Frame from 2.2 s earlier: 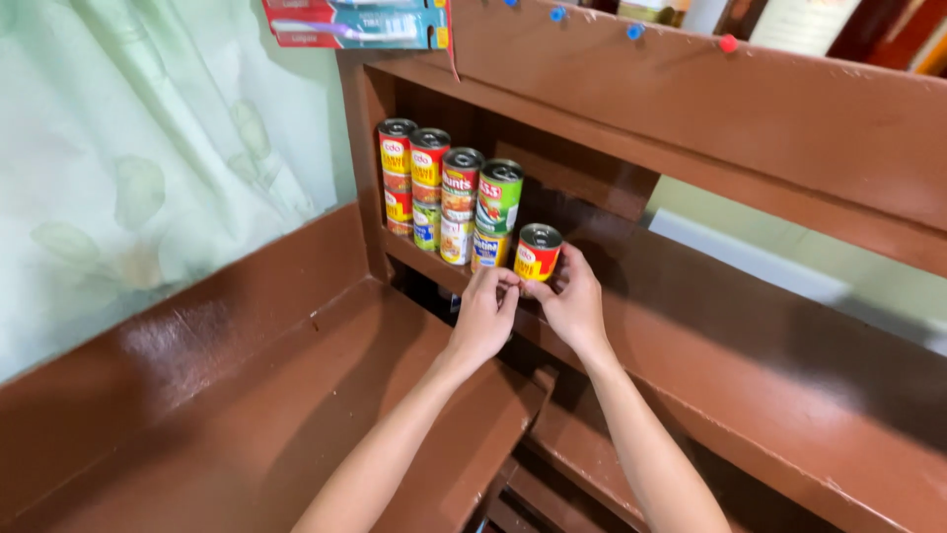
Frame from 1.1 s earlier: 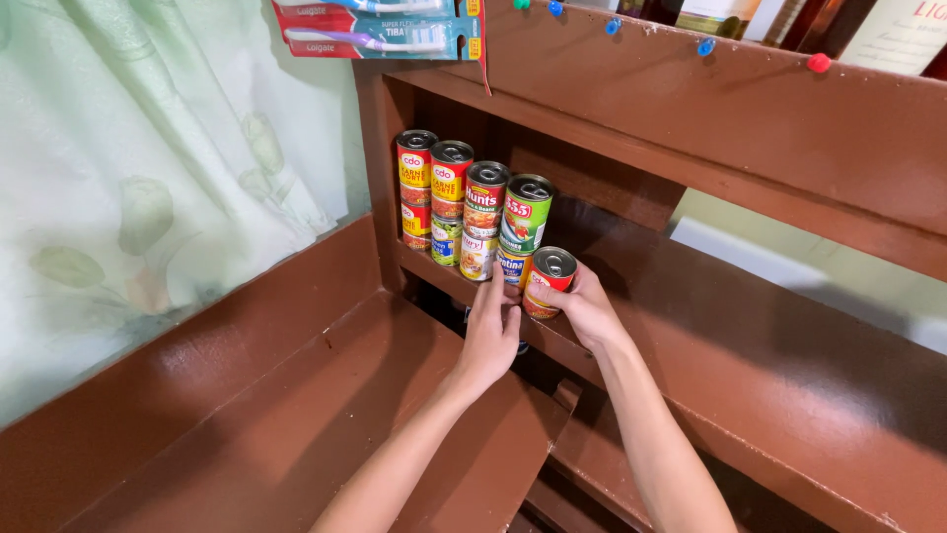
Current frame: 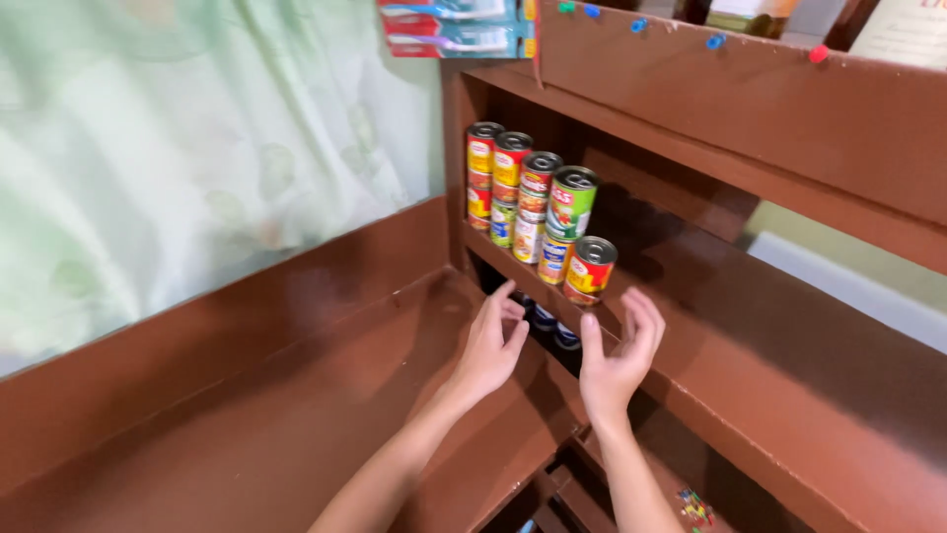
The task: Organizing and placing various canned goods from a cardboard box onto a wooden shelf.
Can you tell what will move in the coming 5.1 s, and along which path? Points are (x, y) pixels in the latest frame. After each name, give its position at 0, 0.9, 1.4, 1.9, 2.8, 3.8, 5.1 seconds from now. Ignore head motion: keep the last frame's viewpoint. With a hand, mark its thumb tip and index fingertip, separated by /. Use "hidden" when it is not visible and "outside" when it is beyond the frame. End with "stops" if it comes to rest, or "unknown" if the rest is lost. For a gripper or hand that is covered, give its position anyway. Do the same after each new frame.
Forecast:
left hand: (525, 324)/(511, 284) outside outside outside outside outside outside
right hand: (589, 315)/(625, 296) outside outside outside outside outside outside

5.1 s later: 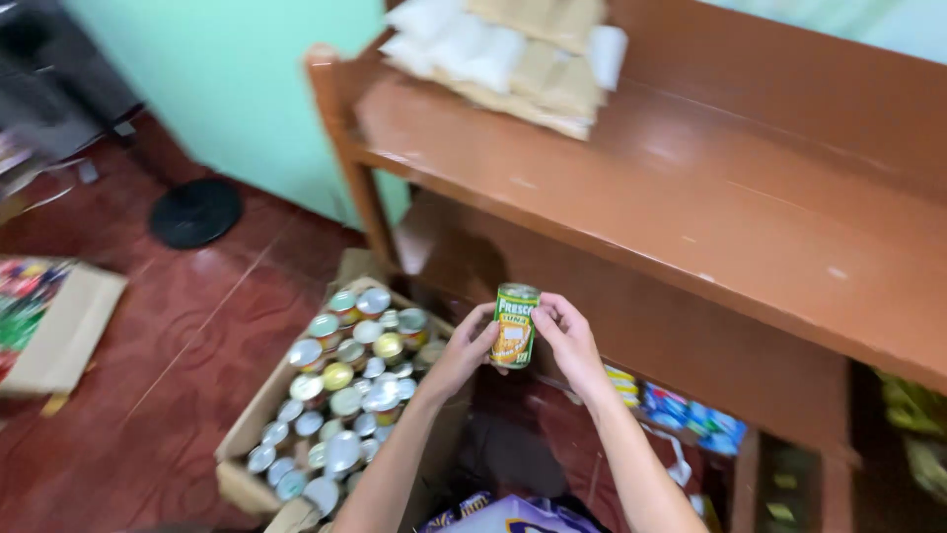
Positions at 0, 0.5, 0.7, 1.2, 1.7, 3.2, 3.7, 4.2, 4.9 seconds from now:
green Fresca tuna can: (513, 326) (794, 374) (930, 417) outside outside outside outside outside outside
left hand: (495, 324)/(505, 308) (763, 369)/(769, 353) (882, 407)/(886, 390) outside outside outside outside outside outside
right hand: (536, 312)/(528, 298) (796, 377)/(796, 352) (922, 423)/(922, 396) outside outside outside outside outside outside

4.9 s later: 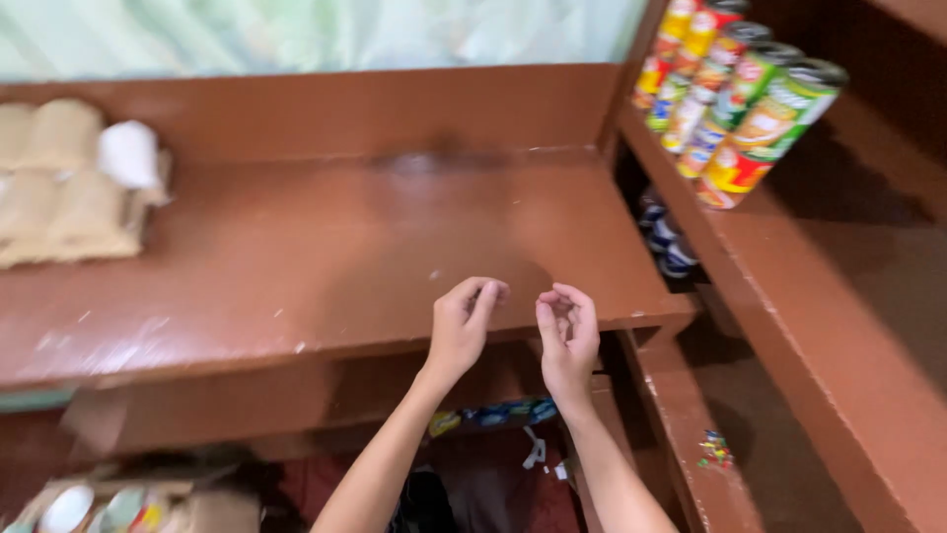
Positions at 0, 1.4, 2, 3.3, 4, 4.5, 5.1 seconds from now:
green Fresca tuna can: hidden outside outside outside outside (15, 531) (447, 342)
left hand: (495, 286)/(502, 288) outside outside outside outside (4, 529)/(12, 478) (430, 323)/(450, 287)
right hand: (543, 306)/(555, 287) outside outside outside outside outside/(61, 464) (447, 368)/(491, 308)

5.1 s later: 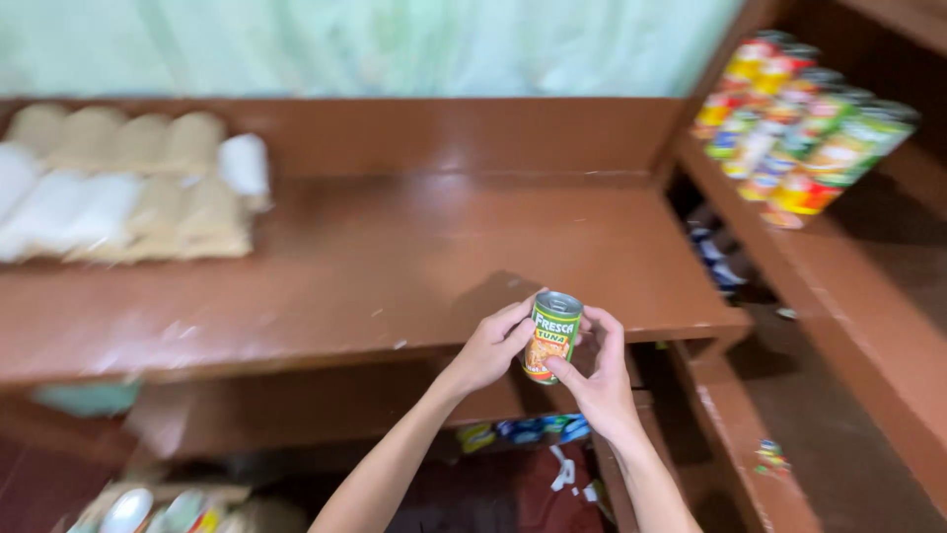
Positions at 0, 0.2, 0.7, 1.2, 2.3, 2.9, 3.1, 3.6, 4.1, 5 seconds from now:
green Fresca tuna can: (552, 338) (637, 322) (760, 277) (807, 216) (794, 206) (821, 208) (821, 208) hidden hidden hidden
left hand: (533, 323)/(545, 293) (617, 308)/(631, 280) (738, 268)/(757, 248) (752, 216)/(766, 205) (728, 240)/(752, 213) (697, 247)/(713, 227) (683, 264)/(682, 261) (499, 317)/(497, 313) (263, 497)/(261, 487) outside
right hand: (546, 362)/(585, 310) (623, 346)/(670, 305) (735, 297)/(807, 275) (780, 235)/(855, 211) (773, 226)/(844, 199) (722, 255)/(758, 241) (690, 284)/(718, 267) (529, 325)/(534, 302) (325, 467)/(316, 446) outside

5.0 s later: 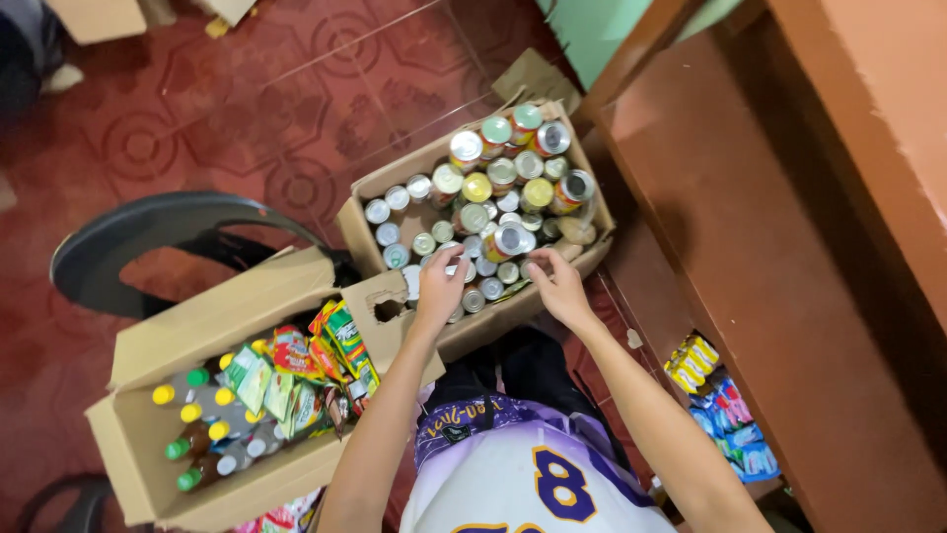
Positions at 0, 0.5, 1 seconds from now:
left hand: (464, 260)/(462, 245) (449, 244)/(442, 231) (443, 248)/(441, 230)
right hand: (529, 266)/(531, 255) (480, 230)/(481, 220) (473, 241)/(457, 232)

